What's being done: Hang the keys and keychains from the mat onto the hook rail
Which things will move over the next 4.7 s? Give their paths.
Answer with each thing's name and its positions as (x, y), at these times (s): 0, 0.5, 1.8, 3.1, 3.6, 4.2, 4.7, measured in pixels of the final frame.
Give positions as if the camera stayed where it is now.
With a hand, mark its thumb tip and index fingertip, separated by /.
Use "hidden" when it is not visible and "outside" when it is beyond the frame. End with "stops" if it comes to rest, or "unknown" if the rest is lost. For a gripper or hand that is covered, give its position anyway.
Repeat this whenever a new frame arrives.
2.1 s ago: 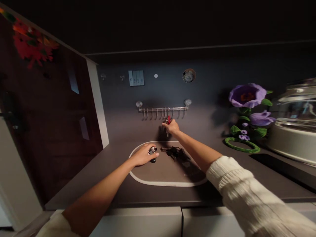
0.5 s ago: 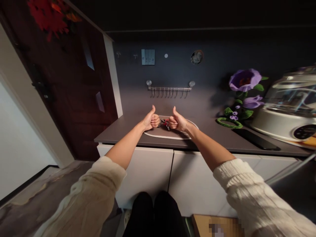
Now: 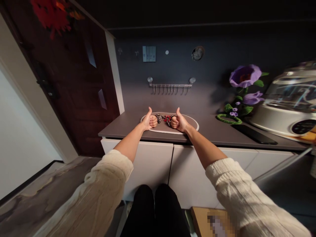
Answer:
keys with brown fob: hidden hidden (160, 117) (158, 111) (159, 111) (161, 111) (161, 109)
left hand: (148, 106)/(150, 119) (155, 105)/(155, 115) (156, 117)/(158, 116) (157, 106)/(157, 108) (157, 105)/(157, 107) (158, 106)/(158, 110) (159, 106)/(160, 107)
right hand: (179, 107)/(178, 120) (171, 107)/(170, 117) (164, 113)/(162, 112) (159, 111)/(159, 112) (161, 109)/(161, 109) (163, 105)/(163, 106) (163, 105)/(162, 106)

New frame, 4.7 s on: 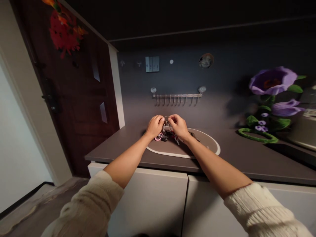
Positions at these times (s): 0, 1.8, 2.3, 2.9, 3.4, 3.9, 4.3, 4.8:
keys with brown fob: (166, 123) hidden (158, 110) stops
left hand: (164, 119)/(165, 121) (151, 119)/(153, 121) (150, 119)/(152, 121) (156, 122)/(158, 123) (160, 129)/(162, 129) (163, 126)/(160, 133) (163, 130)/(162, 132) (162, 124)/(163, 124)

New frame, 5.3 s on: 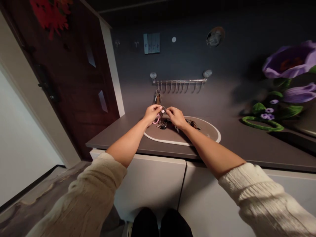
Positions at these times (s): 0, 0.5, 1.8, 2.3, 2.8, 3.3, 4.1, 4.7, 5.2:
keychain with pink loop strap: (158, 117) (159, 117) (163, 105) (159, 96) (158, 97) (158, 98) stops
left hand: (162, 107)/(163, 108) (164, 105)/(163, 106) (157, 107)/(158, 111) (155, 111)/(156, 115) (155, 111)/(156, 115) (154, 111)/(155, 115) (159, 114)/(160, 116) (162, 120)/(164, 120) (164, 121)/(165, 123)
right hand: (167, 110)/(165, 112) (166, 110)/(165, 112) (169, 94)/(169, 97) (166, 86)/(165, 88) (165, 87)/(162, 90) (164, 90)/(162, 93) (167, 97)/(167, 97) (171, 117)/(169, 118) (170, 117)/(168, 118)

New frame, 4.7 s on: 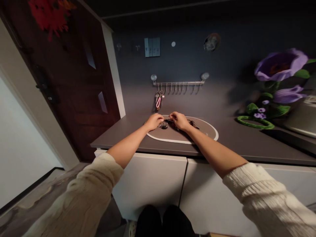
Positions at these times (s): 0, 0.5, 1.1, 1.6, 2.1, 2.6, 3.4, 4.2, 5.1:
small silver key on ring: (162, 124) (163, 124) (162, 121) (165, 118) (165, 118) (166, 117) (167, 96) stops
left hand: (163, 120)/(164, 121) (165, 121)/(166, 123) (162, 116)/(163, 118) (163, 113)/(163, 115) (163, 114)/(164, 116) (161, 116)/(162, 118) stops
right hand: (171, 117)/(169, 118) (171, 118)/(168, 118) (167, 118)/(166, 119) (166, 116)/(165, 118) (167, 114)/(167, 116) (169, 112)/(169, 114) (170, 93)/(170, 93) (168, 92)/(167, 92) unknown

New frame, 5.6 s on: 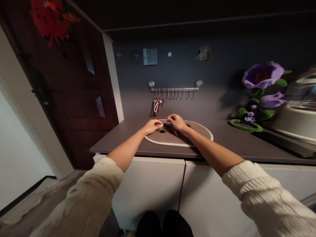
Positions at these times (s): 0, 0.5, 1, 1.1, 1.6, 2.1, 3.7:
small key with black fob: (162, 131) (162, 130) (161, 130) (161, 130) (159, 126) (160, 126) (168, 112)
left hand: (164, 126)/(163, 126) (164, 131)/(165, 129) (164, 126)/(164, 128) (164, 125)/(163, 127) (161, 120)/(158, 125) (162, 119)/(159, 125) (162, 122)/(161, 125)
right hand: (168, 118)/(167, 120) (168, 123)/(167, 125) (167, 123)/(166, 124) (167, 123)/(166, 124) (163, 124)/(163, 125) (163, 124)/(163, 125) (170, 110)/(170, 111)

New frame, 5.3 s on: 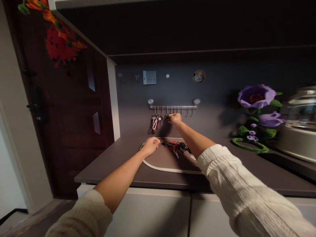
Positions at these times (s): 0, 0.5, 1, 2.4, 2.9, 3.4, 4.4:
left hand: (160, 141)/(159, 144) (158, 142)/(159, 143) (160, 143)/(161, 144) (155, 141)/(158, 142) (158, 138)/(162, 138) (161, 135)/(164, 137) (163, 137)/(166, 139)
right hand: (168, 115)/(167, 116) (170, 120)/(170, 121) (171, 136)/(169, 137) (169, 142)/(168, 141) (169, 141)/(167, 141) (168, 138)/(168, 139) (172, 134)/(171, 135)

